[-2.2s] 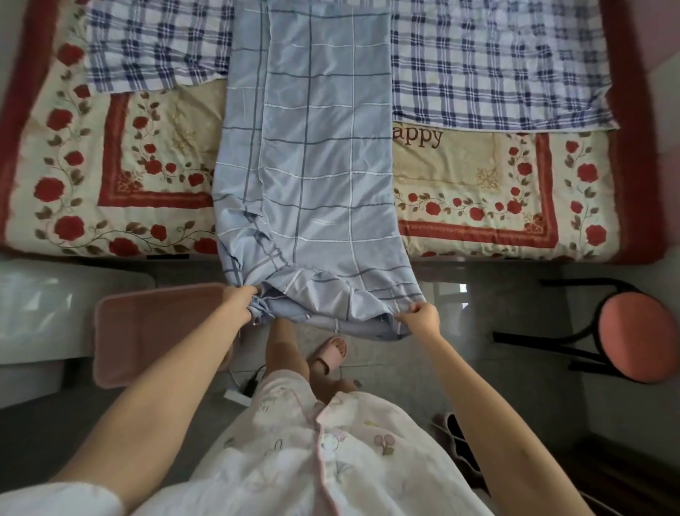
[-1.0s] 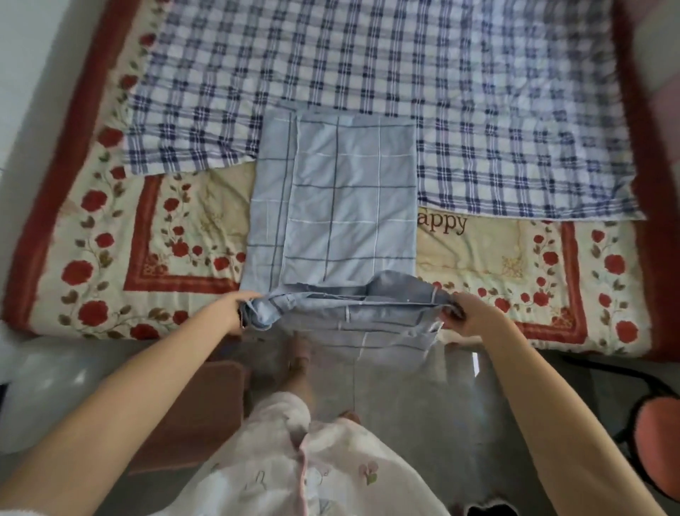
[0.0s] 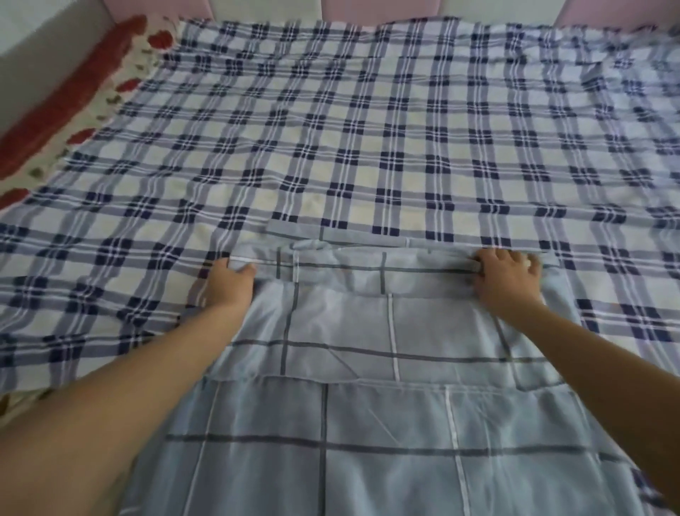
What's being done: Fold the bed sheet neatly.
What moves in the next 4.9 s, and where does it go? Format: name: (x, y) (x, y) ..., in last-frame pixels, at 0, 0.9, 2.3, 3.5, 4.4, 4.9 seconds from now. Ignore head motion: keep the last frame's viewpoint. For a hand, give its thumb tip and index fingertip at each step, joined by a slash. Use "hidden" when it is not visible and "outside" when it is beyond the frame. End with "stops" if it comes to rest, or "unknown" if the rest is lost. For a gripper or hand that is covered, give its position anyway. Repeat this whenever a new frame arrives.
light blue checked bed sheet: (372, 388) (394, 373) (393, 428) (395, 407) (399, 448) outside
left hand: (250, 261)/(239, 261) (279, 228)/(274, 229) (299, 296)/(280, 280) (297, 229)/(288, 224) (286, 509)/(287, 441) outside
right hand: (479, 271)/(477, 254) (559, 257)/(548, 251) (559, 335)/(582, 331) (568, 269)/(571, 267) outside/(456, 484) outside

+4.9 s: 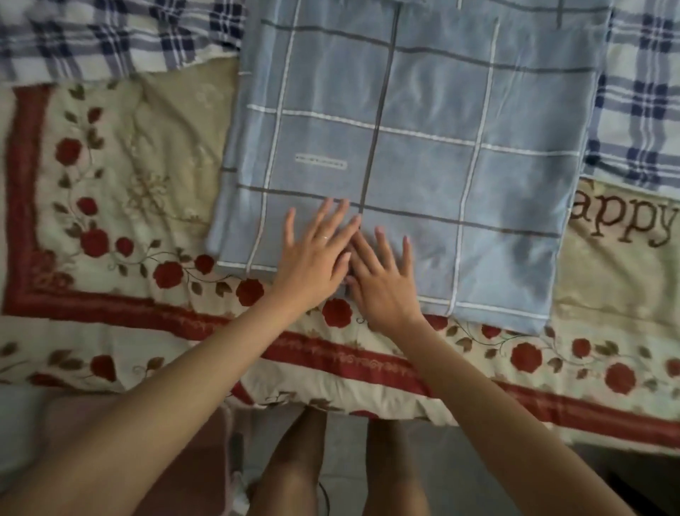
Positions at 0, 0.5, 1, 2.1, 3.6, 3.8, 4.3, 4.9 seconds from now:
light blue checked bed sheet: (409, 149) (404, 160) (404, 153) (367, 466) (376, 274) (381, 278) stops
left hand: (346, 254)/(352, 215) (270, 265)/(230, 231) (244, 249)/(240, 261) outside (246, 162)/(243, 159) (296, 187)/(303, 149) (258, 181)/(234, 147) (243, 271)/(218, 238)
right hand: (348, 277)/(347, 238) (522, 316)/(548, 319) (518, 316)/(505, 321) outside (454, 182)/(454, 180) (410, 202)/(421, 173) (468, 203)/(502, 170) (448, 303)/(468, 265)

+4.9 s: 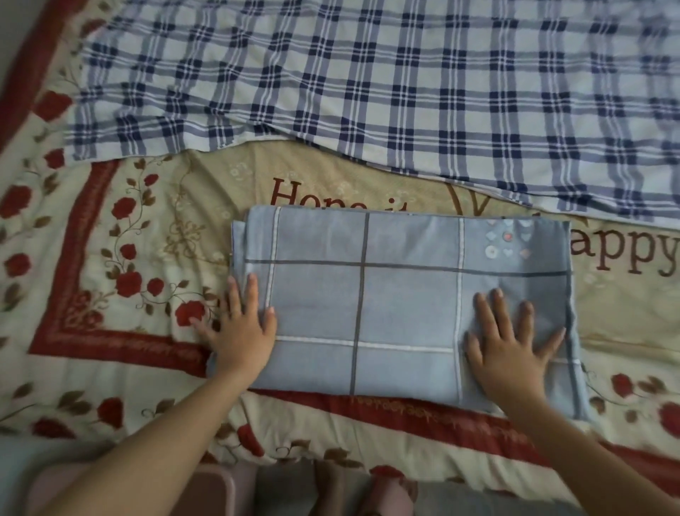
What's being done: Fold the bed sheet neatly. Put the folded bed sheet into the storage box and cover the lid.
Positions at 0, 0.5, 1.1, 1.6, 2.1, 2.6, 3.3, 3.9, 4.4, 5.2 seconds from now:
light blue checked bed sheet: (402, 306) (385, 302) (369, 304) (315, 287) (311, 291) (313, 296) (311, 293) (110, 500) outside outside
left hand: (264, 304)/(243, 273) (299, 354)/(280, 314) (271, 363)/(264, 324) (254, 303)/(246, 295) (226, 320)/(225, 323) (289, 261)/(280, 228) (254, 295)/(234, 297) outside outside outside
right hand: (470, 330)/(485, 294) (502, 374)/(534, 338) (462, 336)/(490, 288) (268, 352)/(261, 320) (342, 323)/(378, 294) (292, 260)/(290, 227) (332, 306)/(368, 298) (66, 503)/(90, 443) outside outside

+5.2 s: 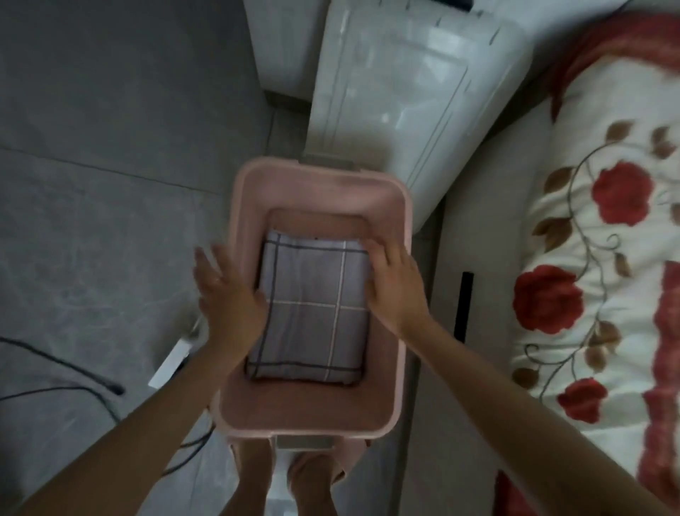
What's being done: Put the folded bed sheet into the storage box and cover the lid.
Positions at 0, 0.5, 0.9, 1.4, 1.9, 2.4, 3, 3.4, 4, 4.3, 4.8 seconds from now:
white plastic box lid: (409, 101) (409, 101) (409, 101) (408, 88) (407, 99) (398, 121) (359, 298) (357, 289) (353, 258) (364, 224) (364, 219)
pink plastic storage box: (313, 300) (313, 300) (313, 300) (320, 297) (324, 295) (344, 307) (291, 228) (291, 228) hidden hidden hidden

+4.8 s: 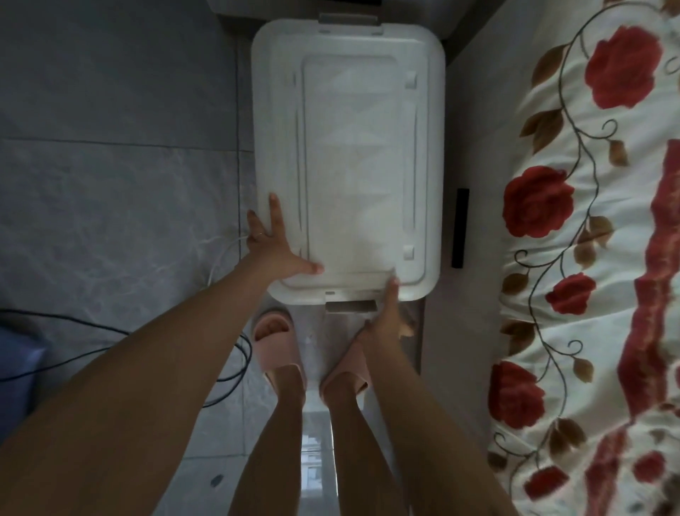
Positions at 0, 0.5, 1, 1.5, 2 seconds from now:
right hand: (394, 275)/(391, 312) (348, 283)/(344, 286) (360, 88)/(391, 57) (313, 46)/(347, 9) (323, 38)/(331, 17)

